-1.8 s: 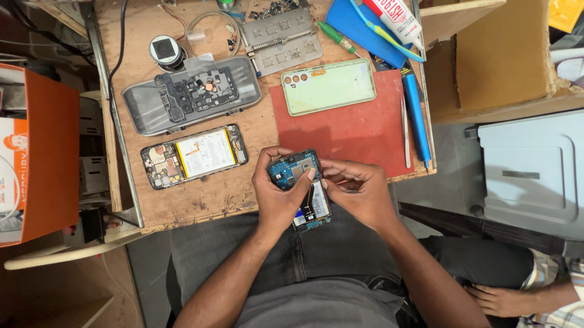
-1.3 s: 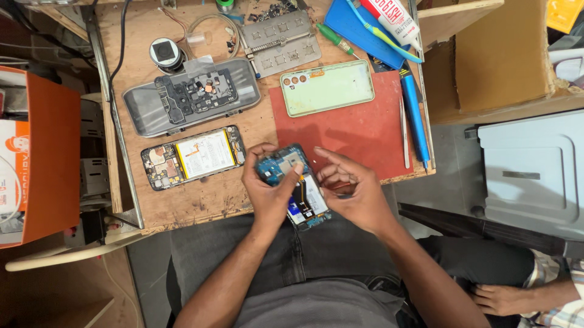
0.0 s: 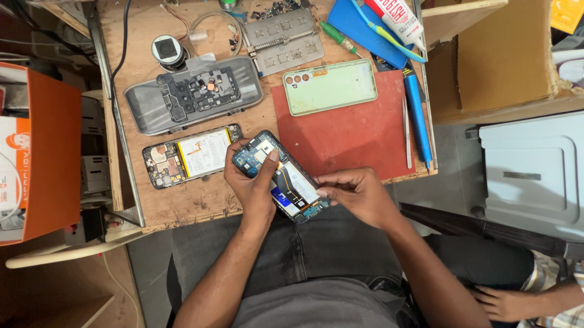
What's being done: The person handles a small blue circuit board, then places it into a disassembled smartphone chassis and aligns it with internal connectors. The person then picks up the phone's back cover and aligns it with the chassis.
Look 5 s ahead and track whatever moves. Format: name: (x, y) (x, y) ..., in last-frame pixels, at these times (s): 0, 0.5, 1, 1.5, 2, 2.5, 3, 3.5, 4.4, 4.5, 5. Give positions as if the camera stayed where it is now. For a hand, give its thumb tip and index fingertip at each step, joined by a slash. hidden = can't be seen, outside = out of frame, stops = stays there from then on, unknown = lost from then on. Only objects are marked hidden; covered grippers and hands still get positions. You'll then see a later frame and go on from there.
left hand: (275, 152)/(255, 145) (276, 152)/(255, 145) (276, 152)/(256, 145) (277, 153)/(255, 146) (268, 152)/(247, 147) (267, 153)/(245, 147) (265, 153)/(243, 146) stops
right hand: (322, 192)/(316, 181) (322, 202)/(314, 174) (321, 203)/(311, 179) (316, 202)/(309, 180) (314, 202)/(304, 181) (314, 202)/(303, 182) (313, 201)/(303, 182) (314, 199)/(303, 181) (319, 190)/(305, 174) stops

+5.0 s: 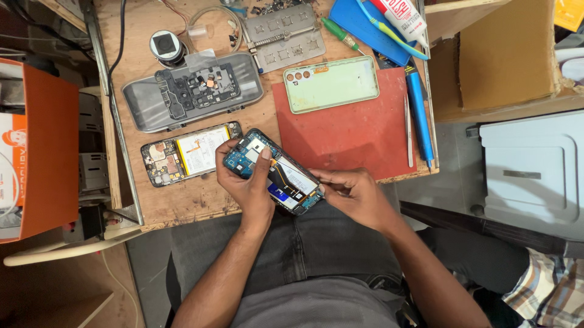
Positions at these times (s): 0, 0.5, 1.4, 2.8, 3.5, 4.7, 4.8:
open smartphone chassis with blue circuit boards: (275, 172) (279, 174) (285, 177) (286, 180) (288, 181) (302, 191) (302, 190)
left hand: (265, 150)/(241, 142) (278, 150)/(254, 140) (286, 152)/(263, 140) (288, 153)/(267, 141) (292, 154)/(270, 142) (314, 170)/(294, 146) (315, 171)/(294, 148)
right hand: (322, 188)/(311, 171) (322, 193)/(312, 178) (325, 199)/(312, 170) (326, 200)/(313, 176) (320, 195)/(312, 182) (327, 181)/(322, 166) (327, 181)/(323, 168)

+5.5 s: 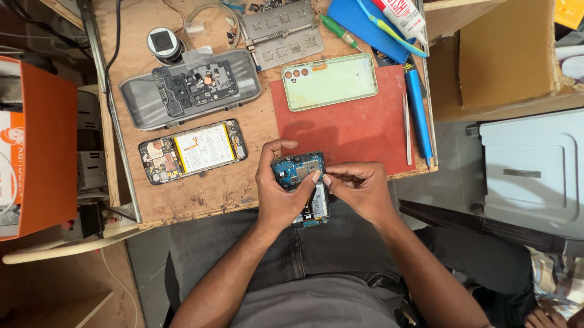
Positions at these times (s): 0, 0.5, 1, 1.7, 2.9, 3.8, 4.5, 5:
open smartphone chassis with blue circuit boards: (302, 190) (302, 188) (302, 189) (301, 188) (302, 189) (303, 189) (300, 187) (319, 165)
left hand: (316, 172)/(296, 145) (315, 172)/(294, 143) (314, 173)/(293, 142) (315, 172)/(291, 141) (316, 174)/(291, 139) (317, 175)/(295, 141) (313, 169)/(288, 139) (320, 173)/(313, 148)
right hand: (327, 178)/(323, 169) (327, 178)/(324, 169) (326, 179)/(323, 167) (326, 179)/(324, 168) (327, 179)/(323, 169) (328, 179)/(324, 170) (322, 186)/(318, 165) (327, 174)/(327, 154)

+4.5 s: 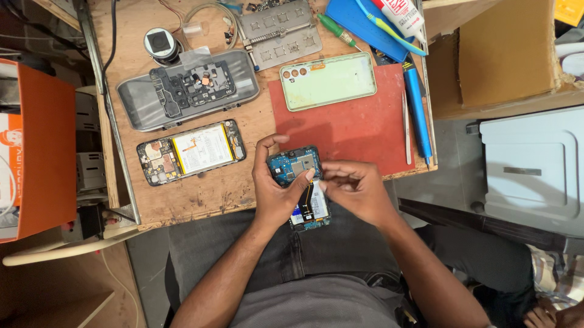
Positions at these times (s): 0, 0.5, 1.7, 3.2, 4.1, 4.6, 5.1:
open smartphone chassis with blue circuit boards: (300, 188) (318, 166) (330, 177) stops
left hand: (313, 170)/(288, 140) (320, 174)/(312, 149) (321, 171)/(324, 174) stops
right hand: (322, 187)/(318, 166) (327, 175)/(327, 154) (330, 166)/(335, 153) (334, 163)/(338, 148) (332, 164)/(337, 147) (332, 166)/(335, 151) (334, 164)/(338, 145)

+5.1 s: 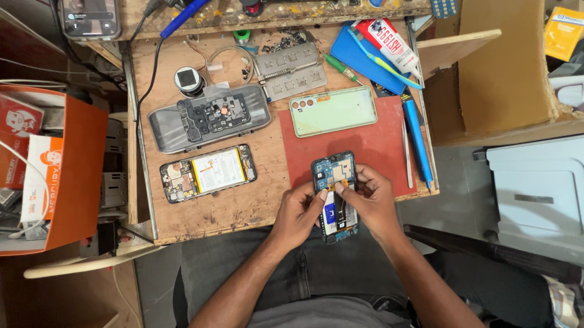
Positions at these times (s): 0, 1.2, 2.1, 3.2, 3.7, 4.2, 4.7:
open smartphone chassis with blue circuit boards: (336, 197) (335, 189) (331, 189) (311, 186) (308, 188) (304, 185) (310, 188)
light green phone back cover: (333, 112) (333, 112) (333, 112) (333, 112) (333, 112) (330, 114) (319, 153)
left hand: (326, 192)/(331, 196) (325, 190)/(332, 186) (321, 186)/(328, 185) (303, 193)/(297, 153) (293, 183)/(282, 160) (291, 184)/(278, 161) (294, 186)/(281, 136)
right hand: (336, 186)/(339, 169) (336, 188)/(334, 178) (329, 188)/(325, 179) (329, 222)/(319, 156) (328, 106)/(319, 78) (338, 95)/(330, 88) (333, 151)/(319, 139)

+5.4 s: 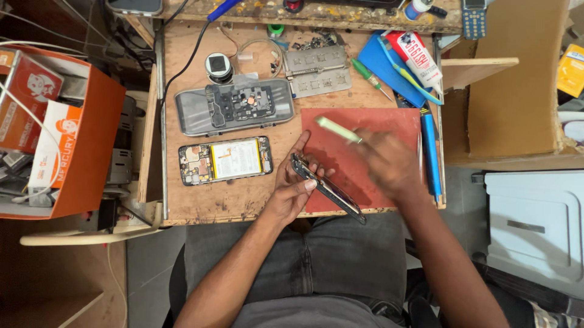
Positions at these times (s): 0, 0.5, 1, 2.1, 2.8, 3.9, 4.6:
light green phone back cover: (351, 138) (368, 144) (341, 162) (332, 161) (331, 170) (333, 173) (331, 176)
left hand: (314, 185)/(307, 135) (313, 187)/(306, 136) (315, 187)/(313, 148) (317, 189)/(313, 149) (316, 198)/(320, 150) stops
right hand: (366, 153)/(353, 141) (391, 151)/(386, 144) (351, 168)/(354, 158) (338, 177)/(338, 171) (333, 195)/(326, 184) (336, 197)/(332, 189) (333, 200)/(329, 190)

